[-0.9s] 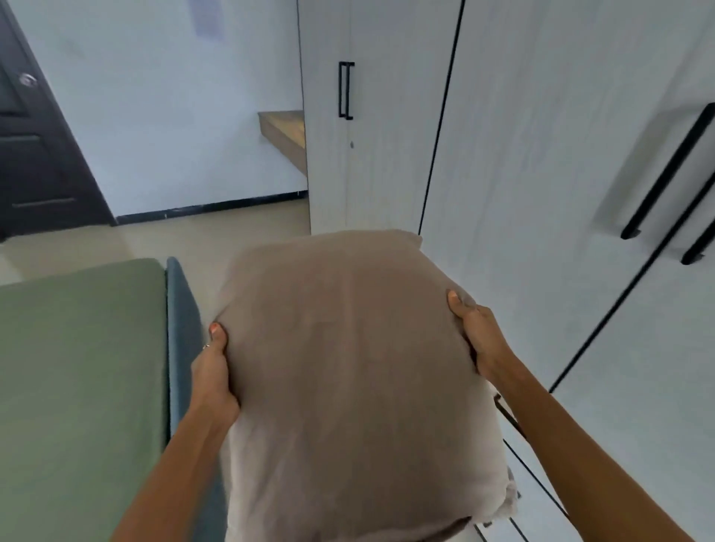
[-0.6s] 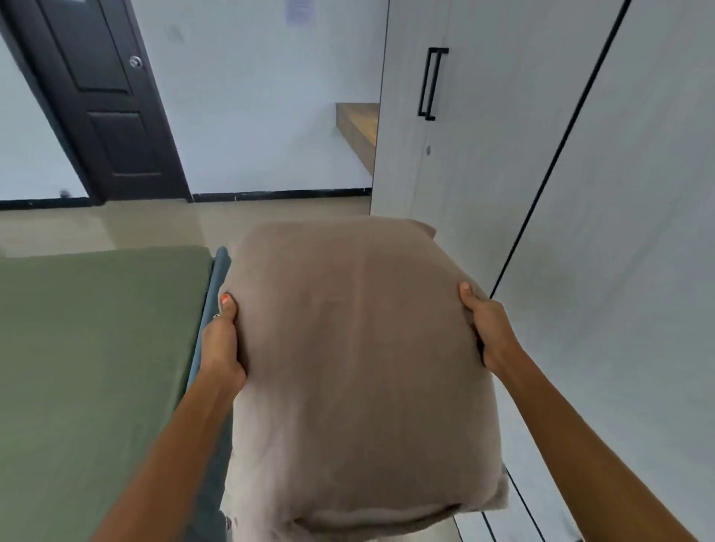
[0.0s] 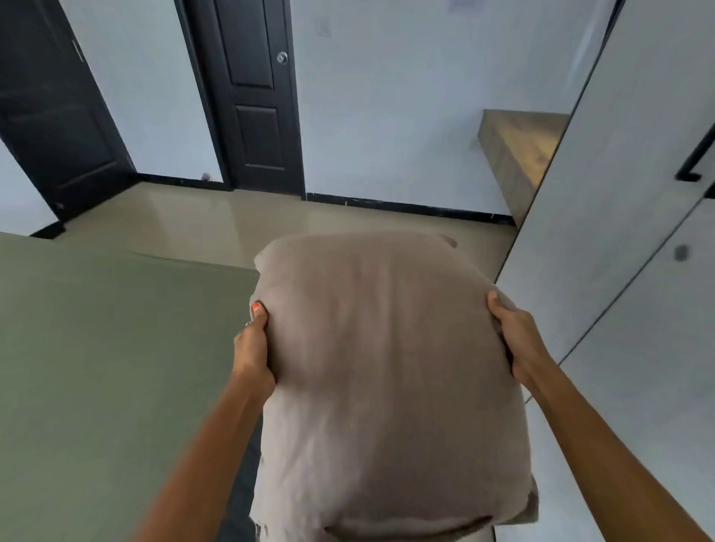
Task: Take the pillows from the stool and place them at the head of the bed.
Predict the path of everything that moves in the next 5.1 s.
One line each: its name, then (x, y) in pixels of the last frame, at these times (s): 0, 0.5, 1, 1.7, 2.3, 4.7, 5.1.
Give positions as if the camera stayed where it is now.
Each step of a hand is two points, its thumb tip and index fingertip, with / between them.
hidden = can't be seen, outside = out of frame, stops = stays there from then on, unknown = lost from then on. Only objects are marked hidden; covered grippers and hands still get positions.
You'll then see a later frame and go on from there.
beige pillow: (389, 386) (392, 225) (380, 172) (319, 134) (228, 131) outside outside
left hand: (262, 304)/(275, 316) (315, 179)/(321, 192) (317, 143)/(319, 157) (266, 118)/(267, 128) (175, 120)/(177, 129) outside outside
right hand: (490, 295)/(476, 312) (449, 181)/(444, 192) (409, 133)/(405, 142) (323, 98)/(321, 107) (220, 100)/(219, 107) outside unknown

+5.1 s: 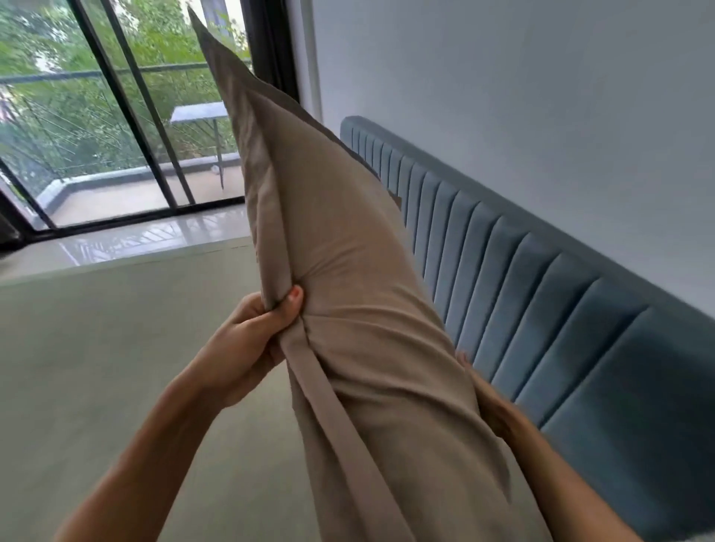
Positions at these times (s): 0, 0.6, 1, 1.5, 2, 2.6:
beige pillow: (363, 335) (412, 436) (410, 391) (405, 407) (404, 408) (411, 417)
left hand: (311, 309)/(331, 305) (318, 368)/(331, 380) (330, 363)/(327, 369) (354, 521)/(343, 531) outside (351, 541)/(344, 508)

